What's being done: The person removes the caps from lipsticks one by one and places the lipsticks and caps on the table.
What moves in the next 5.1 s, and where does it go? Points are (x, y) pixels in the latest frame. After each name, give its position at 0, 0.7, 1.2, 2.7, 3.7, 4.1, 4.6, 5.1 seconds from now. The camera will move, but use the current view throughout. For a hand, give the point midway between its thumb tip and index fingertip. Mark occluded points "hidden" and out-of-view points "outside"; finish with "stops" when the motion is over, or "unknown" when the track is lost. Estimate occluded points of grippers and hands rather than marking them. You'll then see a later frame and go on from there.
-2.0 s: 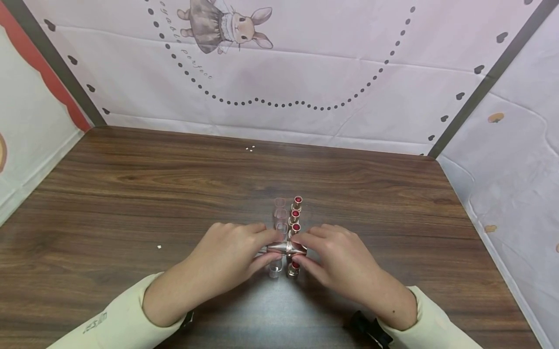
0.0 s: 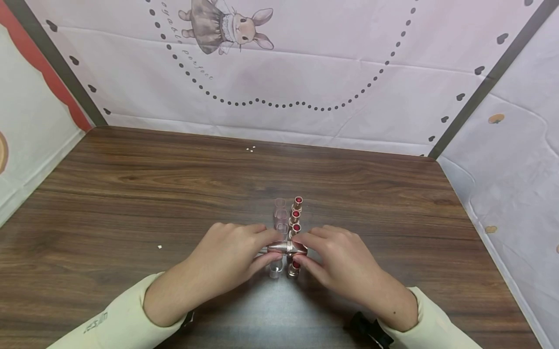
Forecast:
red and gold lipstick: (293, 247) (296, 244) (296, 244) (301, 244) (304, 269) (298, 285) (295, 291) (298, 292)
clear lipstick cap: (274, 248) (269, 244) (268, 244) (268, 243) (267, 270) (271, 280) (272, 287) (274, 290)
left hand: (271, 247) (268, 244) (267, 243) (266, 240) (264, 268) (263, 280) (261, 284) (261, 288)
right hand: (282, 251) (286, 248) (285, 247) (292, 247) (293, 273) (288, 286) (285, 291) (285, 292)

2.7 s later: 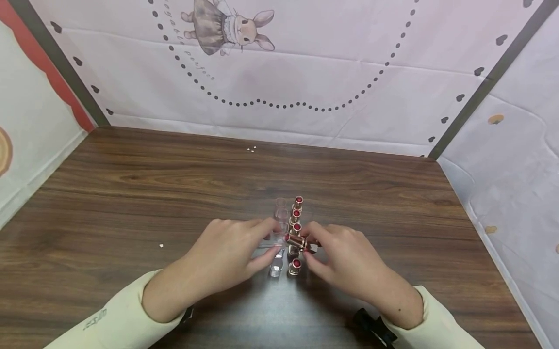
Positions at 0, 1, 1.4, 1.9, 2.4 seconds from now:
red and gold lipstick: (301, 243) (305, 268) (298, 284) (296, 290) (298, 291)
clear lipstick cap: (269, 241) (267, 268) (272, 279) (273, 285) (275, 289)
left hand: (267, 239) (264, 267) (264, 279) (262, 283) (262, 286)
right hand: (293, 246) (293, 271) (289, 285) (285, 290) (286, 290)

